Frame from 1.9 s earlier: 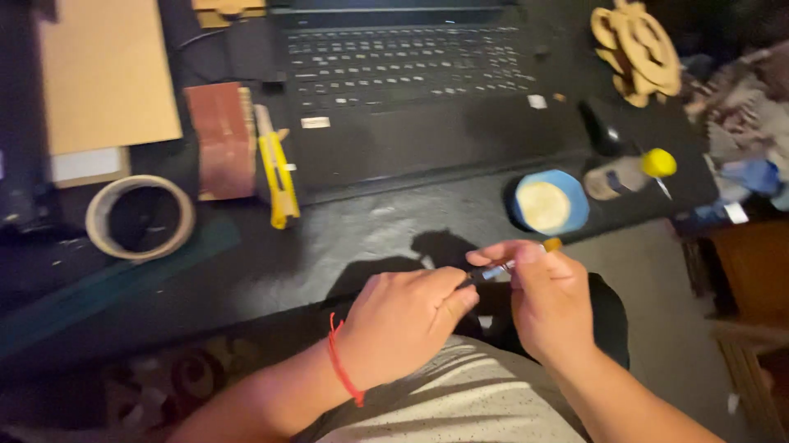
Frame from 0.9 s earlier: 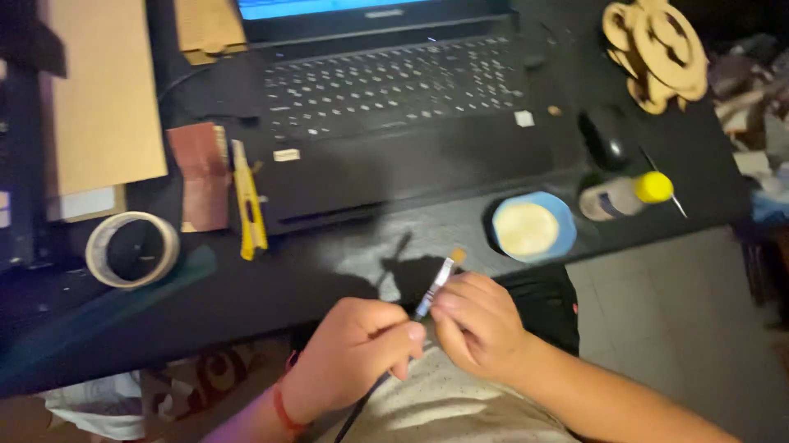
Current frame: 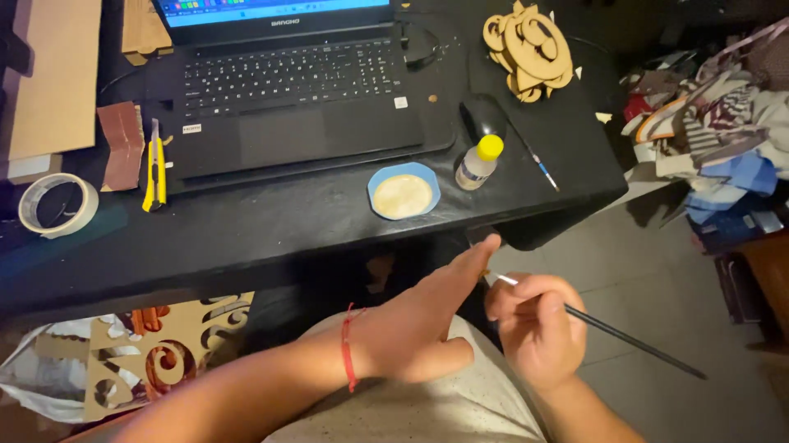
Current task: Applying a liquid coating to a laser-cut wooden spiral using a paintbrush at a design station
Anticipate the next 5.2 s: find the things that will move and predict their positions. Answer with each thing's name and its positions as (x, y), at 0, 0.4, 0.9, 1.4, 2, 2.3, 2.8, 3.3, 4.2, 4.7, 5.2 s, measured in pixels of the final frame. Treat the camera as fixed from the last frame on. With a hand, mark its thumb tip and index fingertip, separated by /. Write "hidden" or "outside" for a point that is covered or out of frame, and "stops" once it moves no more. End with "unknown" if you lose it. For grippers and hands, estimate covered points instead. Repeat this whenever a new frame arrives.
black-handled flat paintbrush: (586, 319) (576, 279) (542, 294) (536, 242) (566, 176) (558, 180) (542, 179) (509, 220) (550, 165) (547, 166) (544, 169)
small clear plastic bottle: (476, 169) hidden hidden hidden (557, 153) (549, 157) (538, 163) (485, 204) (520, 160) (515, 164) (513, 167)
yellow bottle cap: (491, 146) (491, 146) (538, 192) (559, 147) (578, 106) (558, 106) (522, 105) (386, 204) (424, 198) stops
small blue bowl: (403, 191) (403, 191) (403, 191) (403, 191) hidden hidden hidden (416, 181) (453, 160) stops
left hand: (460, 345)/(489, 245) (485, 174)/(519, 145) (586, 208)/(572, 209) (620, 128)/(601, 155) (527, 103)/(539, 114) (585, 87)/(518, 117) (539, 109)/(481, 119) (393, 203)/(392, 206) (421, 202)/(430, 184) stops
right hand: (555, 299)/(517, 295) (562, 245)/(541, 241) (495, 241)/(529, 194) (501, 152)/(532, 130) (535, 143)/(554, 141) (513, 152)/(556, 138) (502, 160)/(541, 139) (456, 219)/(469, 197) (518, 176)/(524, 147) (522, 177)/(521, 151) (520, 180)/(518, 153)

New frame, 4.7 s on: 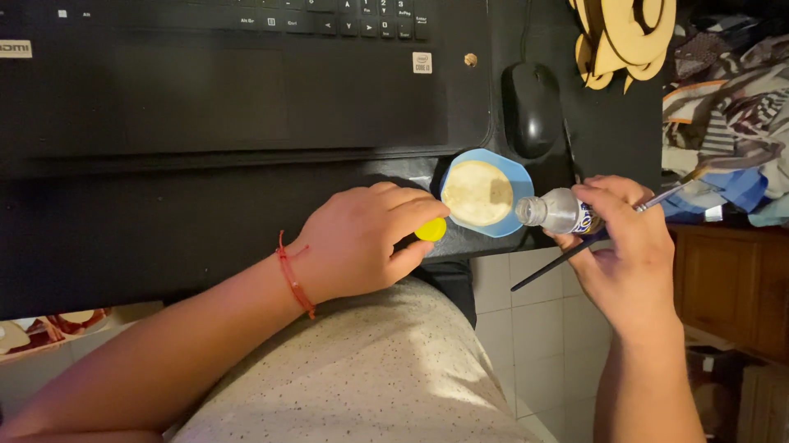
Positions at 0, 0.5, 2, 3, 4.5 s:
black-handled flat paintbrush: (604, 229) (599, 231) (602, 232) (602, 232) (644, 322)
small clear plastic bottle: (563, 212) (559, 214) (558, 215) (558, 214) (602, 262)
yellow bottle cap: (430, 229) (431, 228) (431, 230) (432, 229) (490, 238)
left hand: (423, 239)/(441, 217) (427, 241)/(443, 217) (425, 240)/(444, 219) (426, 241)/(445, 220) (466, 256)/(516, 247)
right hand: (563, 225)/(577, 195) (558, 227)/(571, 196) (566, 228)/(570, 197) (567, 223)/(572, 196) (617, 309)/(580, 228)

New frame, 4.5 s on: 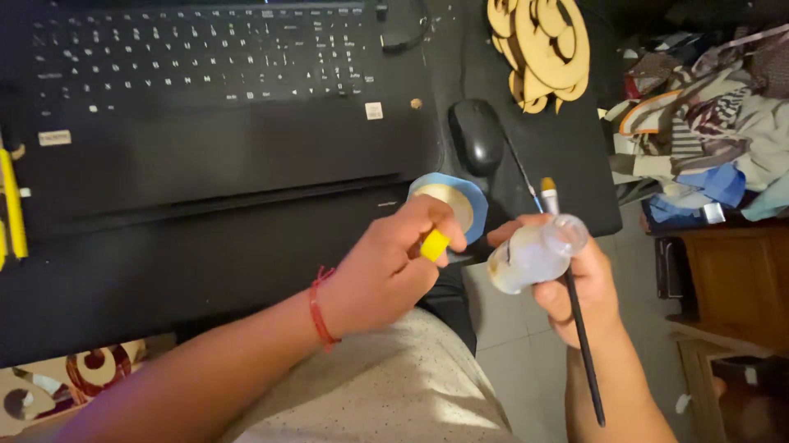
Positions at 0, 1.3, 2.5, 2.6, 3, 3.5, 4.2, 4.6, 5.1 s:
black-handled flat paintbrush: (574, 302) (734, 425) (788, 384) (642, 377) (606, 346) (661, 345) (666, 301) (709, 296) (728, 257)
small clear plastic bottle: (533, 255) (534, 226) (547, 306) (560, 324) (598, 293) (634, 308) (645, 276) (681, 254) (731, 223)
yellow bottle cap: (434, 245) (472, 231) (475, 300) (484, 317) (522, 286) (729, 352) (719, 231) (716, 200) (700, 195)
left hand: (417, 263)/(455, 250) (539, 266)/(487, 219) (527, 350)/(539, 279) (543, 375)/(552, 290) (498, 309)/(591, 235) (729, 386)/(731, 316) outside outside outside
right hand: (543, 290)/(516, 231) (725, 409)/(703, 357) outside/(773, 301) (629, 358)/(631, 289) (562, 336)/(602, 259) (580, 303)/(655, 295) (601, 272)/(662, 271) (674, 257)/(735, 256) (694, 240)/(746, 185)

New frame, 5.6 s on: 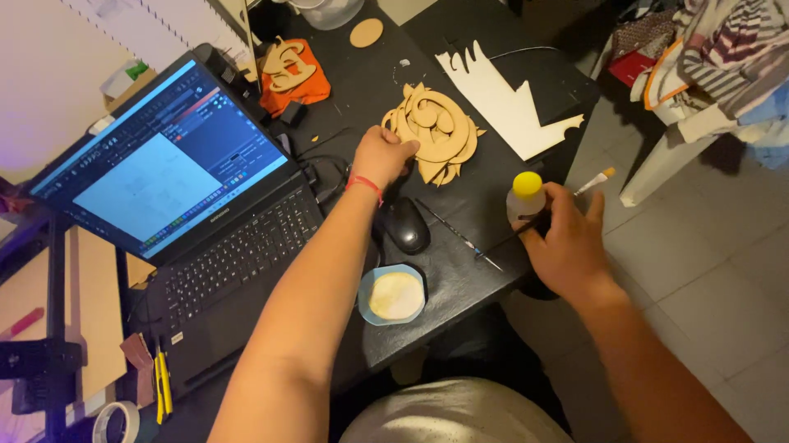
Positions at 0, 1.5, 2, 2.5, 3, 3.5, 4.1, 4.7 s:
black-handled flat paintbrush: (540, 217) (464, 361) (433, 290) (439, 285) (467, 261) (378, 340) (391, 392) (378, 432)
small clear plastic bottle: (525, 208) (504, 218) stops
yellow bottle cap: (528, 185) (504, 202) stops
laser-cut wooden spiral: (436, 126) (299, 367) (303, 361) (302, 361) (314, 361) (307, 362) (301, 362) (301, 352)
left hand: (418, 147)/(398, 145) (274, 372)/(298, 367) (273, 387)/(310, 362) (279, 384)/(303, 357) (285, 380)/(320, 363) (270, 385)/(312, 363) (269, 386)/(300, 363) (269, 380)/(302, 358)
right hand: (517, 223)/(544, 190) (425, 333)/(434, 319) (408, 292)/(406, 289) (414, 289)/(415, 290) (449, 257)/(463, 264) (358, 339)/(381, 329) (369, 374)/(376, 370) (357, 411)/(367, 400)

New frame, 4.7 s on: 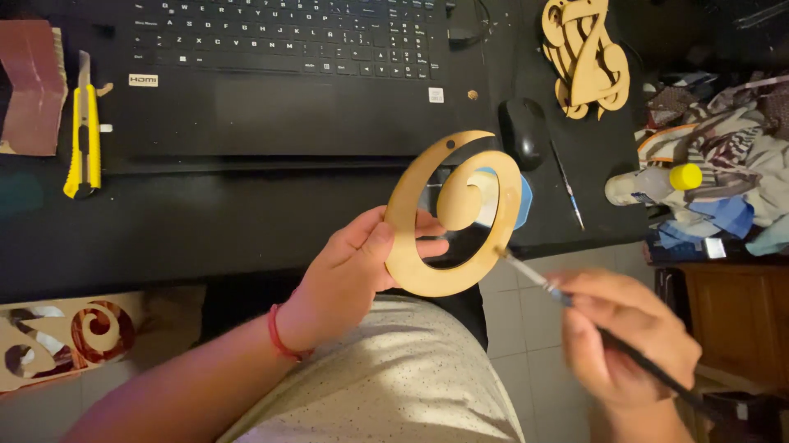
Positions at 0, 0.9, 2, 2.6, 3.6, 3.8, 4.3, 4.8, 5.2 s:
black-handled flat paintbrush: (616, 345) (553, 367) (627, 345) (635, 284) (620, 304) (610, 314) (595, 337) (600, 341) (591, 348)
laser-cut wooden spiral: (452, 214) (441, 194) (438, 202) (438, 206) (449, 213) (448, 216) (434, 245) (438, 255) (440, 256)
left hand: (389, 226)/(429, 220) (389, 223)/(420, 204) (379, 229)/(416, 211) (382, 230)/(414, 213) (392, 230)/(428, 222) (392, 235)/(426, 222) (392, 240)/(412, 250) (395, 256)/(420, 264) (395, 254)/(422, 264)
right hand: (568, 313)/(572, 305) (518, 331)/(513, 318) (574, 304)/(575, 292) (580, 258)/(592, 255) (536, 261)/(544, 259) (532, 277)/(538, 270) (522, 303)/(521, 290) (535, 308)/(523, 296) (528, 317)/(511, 293)

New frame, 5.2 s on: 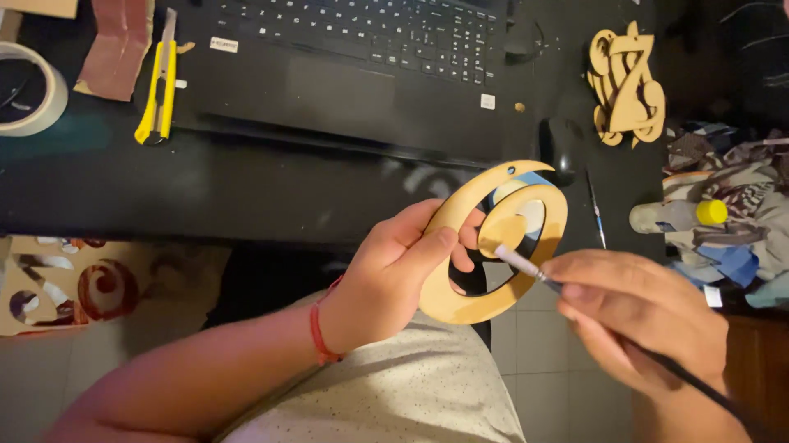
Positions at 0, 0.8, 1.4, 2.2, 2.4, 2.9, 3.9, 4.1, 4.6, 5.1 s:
black-handled flat paintbrush: (635, 342) (676, 342) (688, 324) (644, 354) (658, 312) (631, 359) (707, 338) (718, 349) (714, 345) (716, 339)
laser-cut wooden spiral: (493, 242) (495, 252) (493, 258) (491, 260) (488, 259) (491, 260) (493, 268) stops
left hand: (450, 235)/(473, 248) (452, 237)/(470, 266) (451, 241)/(479, 247) (449, 243)/(474, 265) (448, 241)/(473, 258) (447, 240)/(471, 261) (449, 249)/(487, 253) (444, 251)/(454, 294) stops
right hand: (570, 310)/(562, 283) (627, 318)/(623, 329) (626, 299)/(643, 288) (587, 316)/(586, 295) (594, 275)/(599, 264) (568, 342)/(560, 318) (641, 298)/(654, 293) (631, 297)/(634, 290) (634, 322)/(635, 313) (639, 322)/(638, 319)

